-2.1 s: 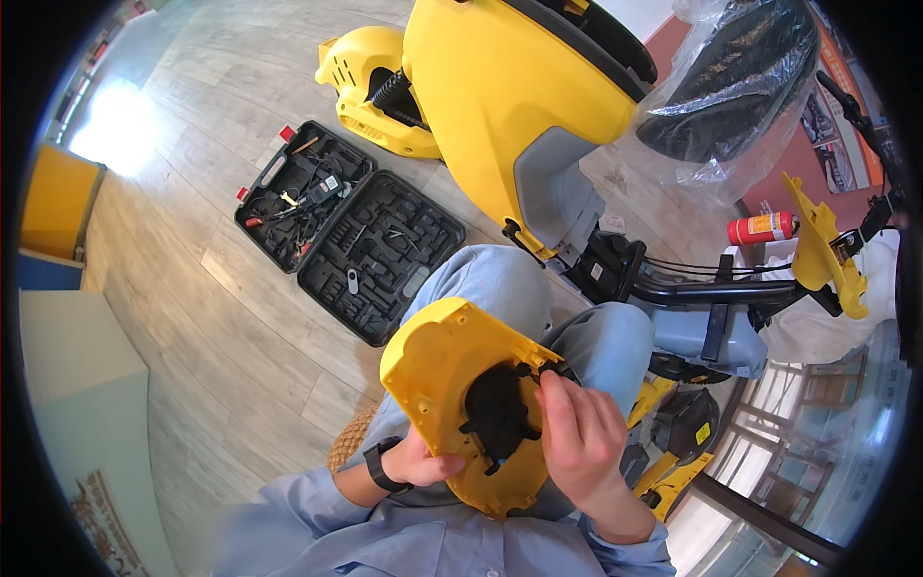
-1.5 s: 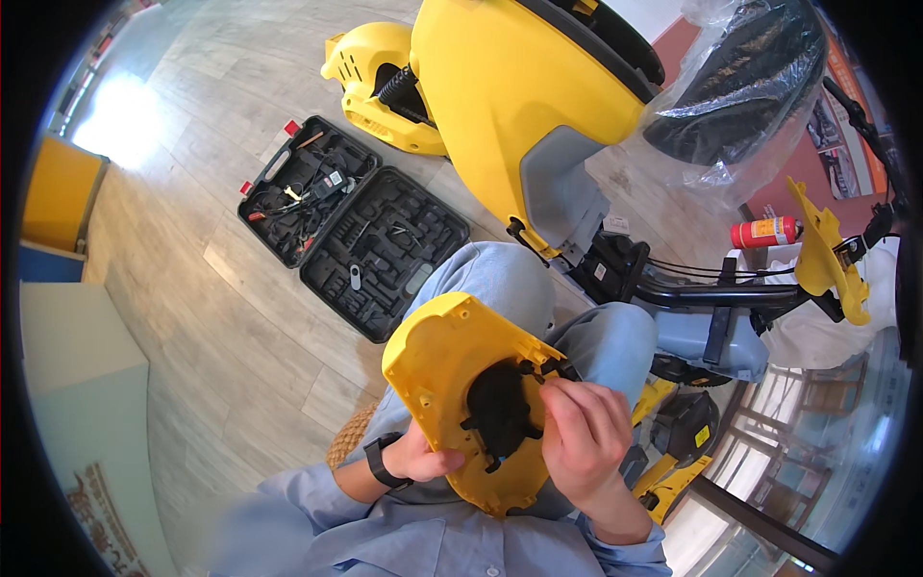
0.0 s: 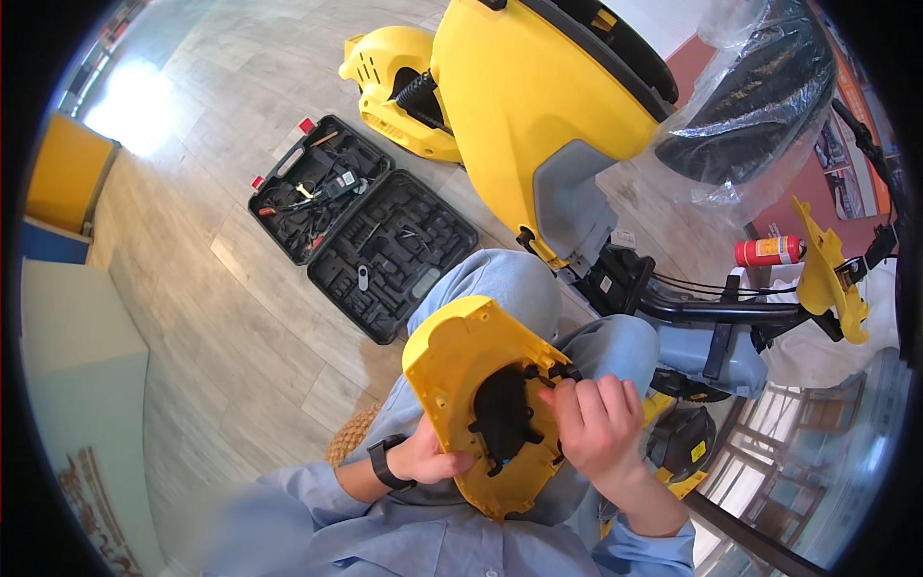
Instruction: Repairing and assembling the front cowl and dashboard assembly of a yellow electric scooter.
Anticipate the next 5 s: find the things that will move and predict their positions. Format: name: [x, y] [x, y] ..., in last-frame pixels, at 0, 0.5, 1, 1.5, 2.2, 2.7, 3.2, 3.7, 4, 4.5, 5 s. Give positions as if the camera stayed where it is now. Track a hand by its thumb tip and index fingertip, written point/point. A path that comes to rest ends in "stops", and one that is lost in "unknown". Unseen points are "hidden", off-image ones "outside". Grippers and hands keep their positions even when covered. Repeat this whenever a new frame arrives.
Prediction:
yellow cowl with black dashboard unit: [489, 404] [505, 423] [505, 457] [507, 479] [486, 434] [465, 423] [491, 432] [527, 439] [525, 435] [523, 432] [516, 428]
small metal screwdriver bit: hidden hidden hidden hidden hidden [597, 439] [594, 449] [591, 459] [589, 464] hidden hidden
left hand: [464, 466]/[495, 385] [495, 500]/[517, 410] [504, 537]/[533, 483] [521, 545]/[538, 451] [466, 503]/[483, 423] [393, 418]/[323, 358] [445, 432]/[438, 433] [470, 392]/[485, 387] [478, 374]/[487, 370] [493, 374]/[493, 372] [493, 369]/[495, 366]
right hand: [550, 384]/[569, 398] [573, 400]/[578, 401] [564, 426]/[583, 427] [573, 430]/[575, 424] [554, 427]/[573, 435] [597, 441]/[599, 445] [575, 445]/[598, 427] [626, 449]/[630, 451] [596, 467]/[603, 475] [554, 469]/[567, 484] [538, 475]/[556, 493]

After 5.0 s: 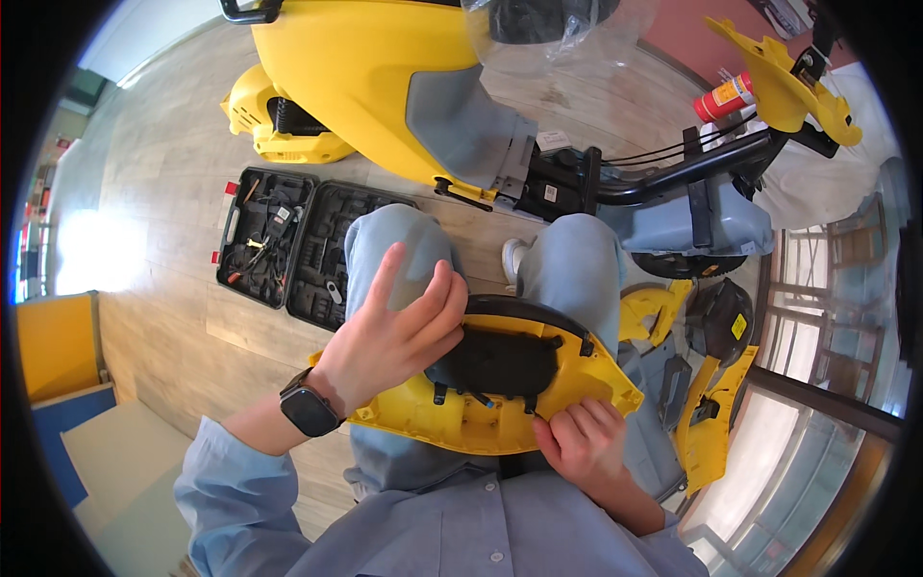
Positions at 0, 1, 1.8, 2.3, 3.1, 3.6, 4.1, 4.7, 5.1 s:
left hand: [433, 331]/[434, 327] [439, 340]/[437, 333] [409, 381]/[412, 350] [412, 385]/[404, 337] [465, 455]/[473, 440] [528, 423]/[529, 414] [521, 432]/[520, 427] [530, 421]/[527, 418] [521, 415]/[517, 419]
right hand: [534, 421]/[560, 436] [546, 429]/[561, 439] [537, 429]/[554, 443] [531, 423]/[557, 436] [537, 435]/[556, 429] [539, 427]/[561, 427] [534, 433]/[559, 444] [573, 424]/[591, 417] [566, 418]/[586, 412]

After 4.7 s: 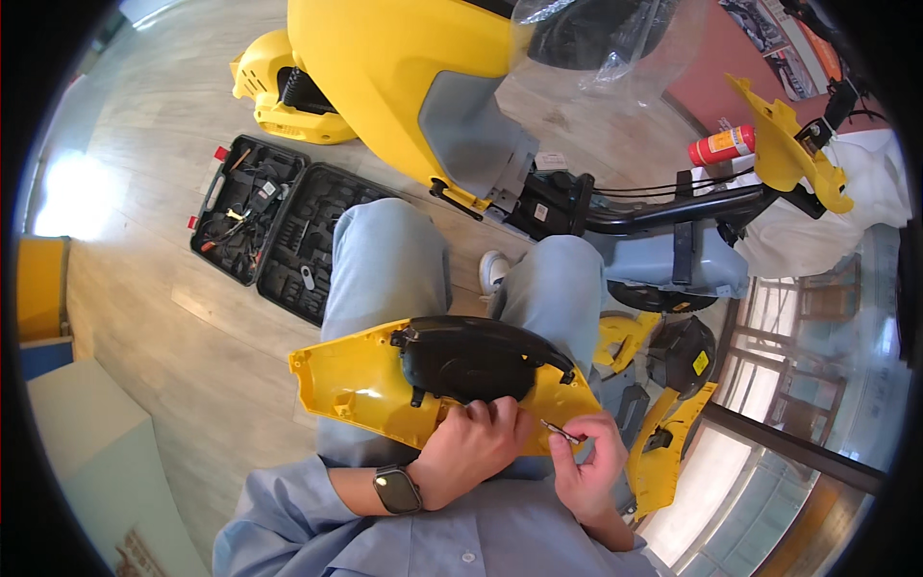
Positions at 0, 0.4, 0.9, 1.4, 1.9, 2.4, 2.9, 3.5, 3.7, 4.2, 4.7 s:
yellow cowl with black dashboard unit: [450, 381] [450, 378] [437, 383] [428, 389] [431, 392] [438, 391] [437, 386] [451, 384] [454, 394] [455, 385] [443, 390]
small metal screwdriver bit: [561, 431] [555, 429] [477, 365] [445, 342] [436, 324] hidden hidden hidden hidden hidden hidden
left hand: [500, 431]/[497, 428] [490, 424]/[486, 428] [427, 412]/[434, 404] [433, 375]/[424, 353] [438, 375]/[432, 349] [436, 368]/[432, 351] [441, 361]/[431, 345] [454, 361]/[440, 340] [453, 361]/[436, 353] [442, 359]/[437, 334] [434, 356]/[429, 344]
right hand: [544, 437]/[562, 432] [538, 431]/[558, 426] [478, 376]/[488, 364] [446, 349]/[453, 342] [449, 345]/[446, 333] [436, 331]/[458, 325] [442, 333]/[432, 312] [467, 318]/[462, 299] [447, 325]/[428, 308] [454, 327]/[471, 321] [456, 323]/[454, 317]

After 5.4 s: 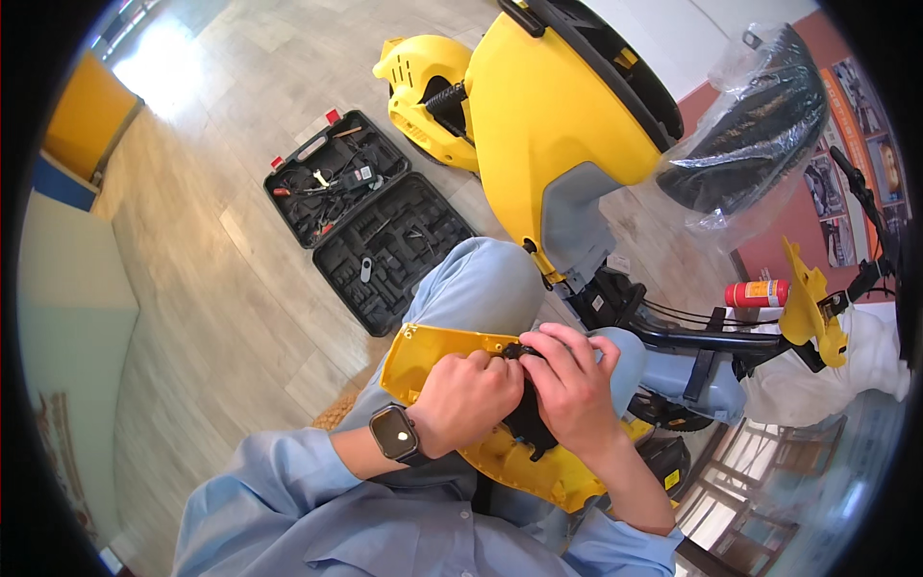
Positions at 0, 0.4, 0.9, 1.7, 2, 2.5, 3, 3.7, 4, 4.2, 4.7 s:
yellow cowl with black dashboard unit: [519, 421] [511, 419] [507, 417] [520, 418] [564, 414] [564, 414] [564, 414] [529, 415] stops
small metal screwdriver bit: hidden hidden hidden [592, 450] [580, 496] [571, 511] [603, 546] [539, 487] [531, 489] stops
left hand: [496, 384]/[497, 378] [491, 380]/[491, 378] [492, 377]/[490, 378] [490, 378]/[512, 362] [538, 501]/[539, 476] [537, 514]/[536, 492] outside/[539, 569] [510, 463]/[517, 456] stops
right hand: [531, 370]/[530, 361] [525, 365]/[532, 361] [531, 378]/[531, 371] [582, 449]/[594, 446] [559, 493]/[586, 483] [548, 516]/[585, 503] [581, 552]/[617, 529] [533, 486]/[544, 478] [523, 487]/[535, 479] stops

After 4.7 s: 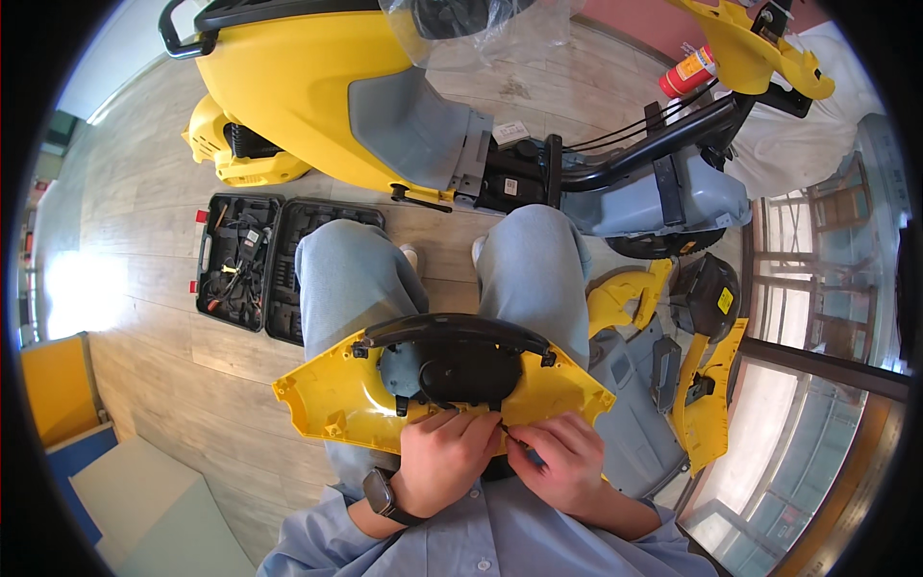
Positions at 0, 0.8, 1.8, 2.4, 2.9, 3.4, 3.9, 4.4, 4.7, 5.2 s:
yellow cowl with black dashboard unit: [447, 384] [442, 385] [435, 386] [433, 387] [431, 388] [432, 386] [429, 387] [421, 390] stops
small metal screwdriver bit: [519, 441] [509, 433] stops
left hand: [496, 428]/[494, 420] [487, 442]/[483, 434] [496, 432]/[497, 412] [495, 425]/[487, 417] [497, 427]/[482, 433] [496, 435]/[485, 429] [475, 454]/[487, 424] [483, 455]/[502, 422] stops
right hand: [515, 441]/[516, 435] [508, 445]/[514, 439] [511, 431]/[532, 434] [505, 440]/[525, 436] [505, 435]/[530, 445] [510, 437]/[531, 440] [538, 439]/[520, 423] [540, 440]/[525, 424] [530, 451]/[517, 435] [519, 441]/[520, 429]

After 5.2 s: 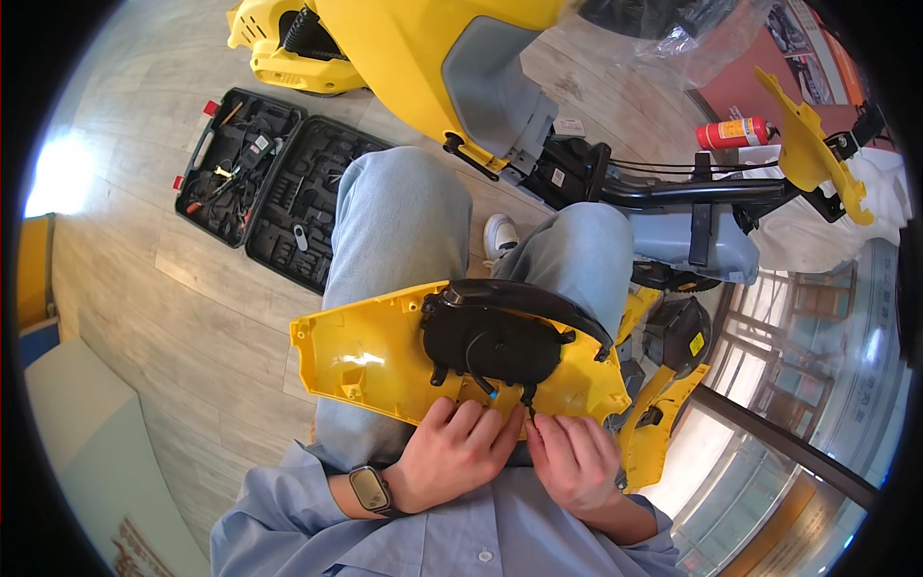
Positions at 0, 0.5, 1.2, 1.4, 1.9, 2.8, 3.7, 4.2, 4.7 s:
small metal screwdriver bit: [532, 414] [534, 408] [554, 402] hidden hidden hidden hidden hidden hidden
left hand: [490, 437]/[520, 410] [497, 439]/[508, 419] [504, 449]/[516, 433] [513, 452]/[522, 438] [514, 454]/[513, 446] [521, 433]/[527, 417] [520, 430]/[526, 420] [520, 433]/[526, 419] [514, 435]/[523, 424]
right hand: [533, 428]/[541, 417] [534, 416]/[551, 417] [558, 407]/[578, 408] [574, 404]/[583, 404] [561, 417]/[564, 394] [536, 427]/[542, 421] [525, 434]/[529, 428] [514, 428]/[531, 427] [502, 430]/[527, 432]

